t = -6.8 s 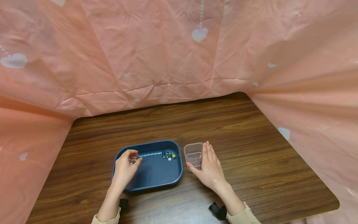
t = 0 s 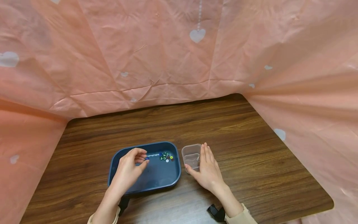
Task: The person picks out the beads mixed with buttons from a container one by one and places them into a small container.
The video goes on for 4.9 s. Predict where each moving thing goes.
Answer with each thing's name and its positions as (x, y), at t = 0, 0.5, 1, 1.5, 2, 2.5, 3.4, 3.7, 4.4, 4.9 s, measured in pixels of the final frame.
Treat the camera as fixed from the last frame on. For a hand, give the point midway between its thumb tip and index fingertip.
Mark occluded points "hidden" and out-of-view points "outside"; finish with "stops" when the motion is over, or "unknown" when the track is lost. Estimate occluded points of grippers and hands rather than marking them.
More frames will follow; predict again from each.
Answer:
blue glass bead: (147, 158) (152, 156) (159, 152) (164, 149) (169, 147) (175, 145) (186, 143) (189, 143) (195, 142) (193, 158)
left hand: (151, 158) (157, 155) (163, 152) (168, 149) (174, 148) (179, 147) (190, 144) (193, 143) (198, 143) (198, 143)

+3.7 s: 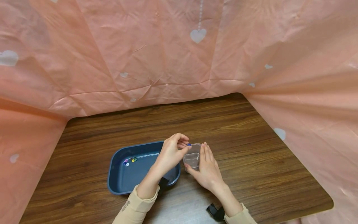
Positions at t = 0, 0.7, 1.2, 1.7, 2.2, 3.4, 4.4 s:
blue glass bead: (190, 144) (196, 143) (194, 160) (194, 160) (194, 160) hidden hidden
left hand: (194, 144) (198, 143) (199, 143) (197, 143) (194, 143) (185, 144) (178, 143)

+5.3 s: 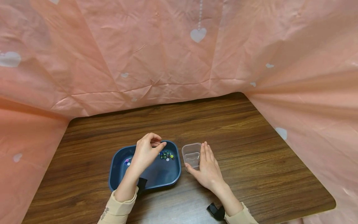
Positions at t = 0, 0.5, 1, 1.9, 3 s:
left hand: (167, 142) (159, 142) (153, 141) (144, 145) (133, 151)

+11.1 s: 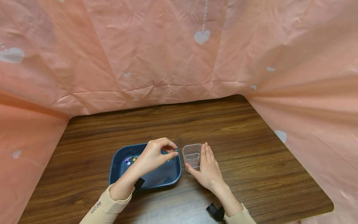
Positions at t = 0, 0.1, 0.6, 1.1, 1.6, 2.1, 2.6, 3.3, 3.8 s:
green glass bead: (177, 151) (178, 150) (182, 149) (186, 148) (191, 147) (193, 146) (196, 144) (197, 151) (190, 163)
left hand: (181, 152) (182, 152) (186, 151) (191, 150) (195, 149) (198, 147) (200, 145) stops

